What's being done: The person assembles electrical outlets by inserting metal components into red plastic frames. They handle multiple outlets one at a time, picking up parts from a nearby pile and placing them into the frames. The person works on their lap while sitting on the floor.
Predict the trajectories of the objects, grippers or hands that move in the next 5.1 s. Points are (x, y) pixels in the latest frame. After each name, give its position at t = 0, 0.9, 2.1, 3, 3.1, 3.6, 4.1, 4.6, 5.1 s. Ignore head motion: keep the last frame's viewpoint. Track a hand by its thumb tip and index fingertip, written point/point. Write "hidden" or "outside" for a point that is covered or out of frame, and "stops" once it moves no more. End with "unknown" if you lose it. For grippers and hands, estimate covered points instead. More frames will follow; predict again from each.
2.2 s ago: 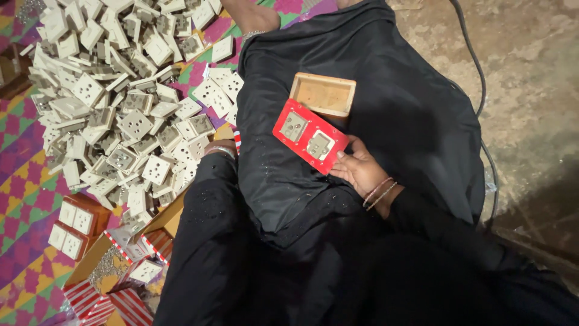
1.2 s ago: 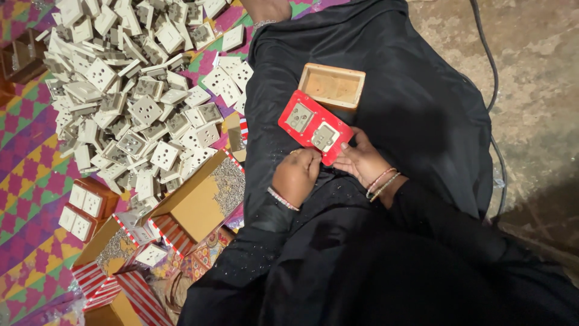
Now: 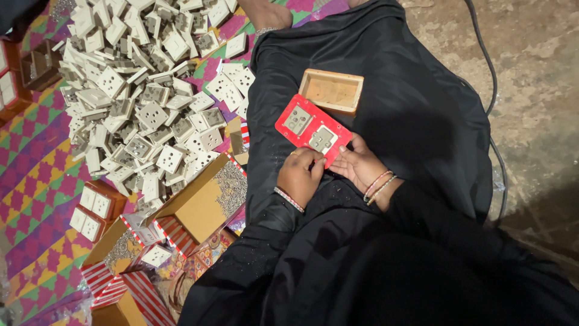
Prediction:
left hand: (322, 160)/(320, 158) (315, 159)/(312, 155) (239, 153)/(244, 148) (242, 143)/(243, 139) (242, 143)/(243, 139) (244, 143)/(244, 143) (241, 145)/(241, 144) stops

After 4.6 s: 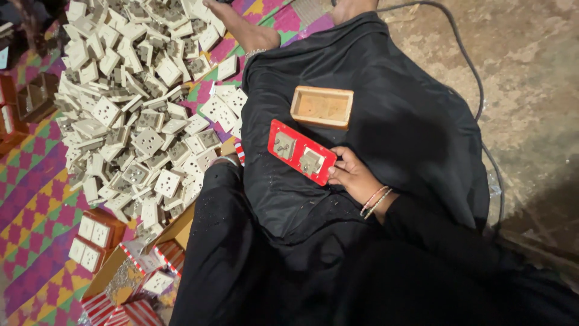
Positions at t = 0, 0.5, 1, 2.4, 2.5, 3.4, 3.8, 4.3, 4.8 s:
left hand: (235, 165)/(234, 163) (236, 167)/(234, 164) (235, 165)/(234, 161) (316, 162)/(317, 157) (315, 163)/(317, 158) (314, 162)/(314, 159) (315, 162)/(314, 159) (318, 165)/(314, 160) (318, 167)/(316, 160)

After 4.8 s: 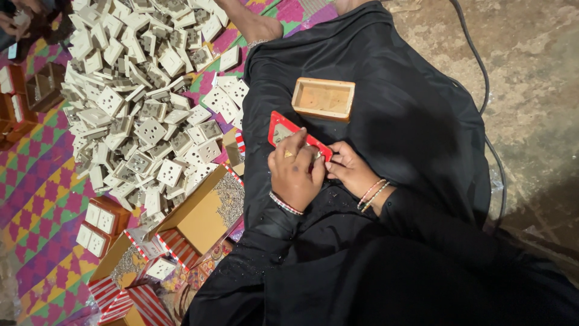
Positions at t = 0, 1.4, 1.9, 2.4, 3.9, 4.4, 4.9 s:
red faceplate with white socket and switch: (299, 144) (301, 143) (300, 144) (305, 143) (320, 103) (321, 112) (315, 98)
orange-brown rectangular outlet box: (323, 99) (323, 99) (323, 99) (323, 99) (323, 99) (319, 109) (304, 98)
left hand: (319, 159)/(317, 151) (316, 164)/(318, 153) (319, 164)/(321, 154) (297, 153)/(301, 142) (311, 119)/(321, 82) (310, 125)/(323, 94) (308, 111)/(319, 74)
right hand: (327, 163)/(324, 153) (326, 163)/(324, 153) (327, 163)/(324, 153) (333, 155)/(330, 145) (329, 195)/(322, 185) (327, 194)/(320, 186) (332, 175)/(328, 174)

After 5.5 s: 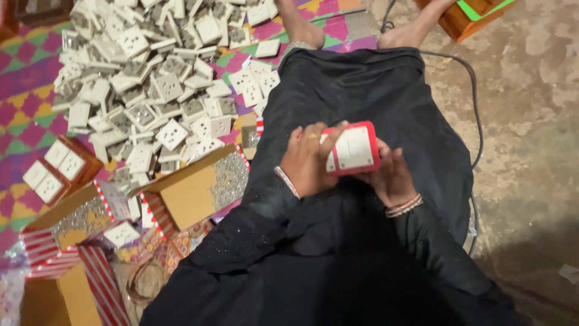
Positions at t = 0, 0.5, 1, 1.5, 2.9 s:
red faceplate with white socket and switch: (339, 150) (319, 187) (320, 188) (298, 198) (81, 175)
orange-brown rectangular outlet box: (339, 158) hidden hidden hidden (76, 180)
left hand: (337, 171)/(343, 121) (295, 225)/(281, 162) (297, 228)/(276, 183) (254, 221)/(264, 210) (85, 192)/(91, 188)
right hand: (399, 149)/(363, 138) (364, 168)/(345, 158) (356, 173)/(342, 166) (324, 165)/(313, 165) (329, 220)/(302, 204)

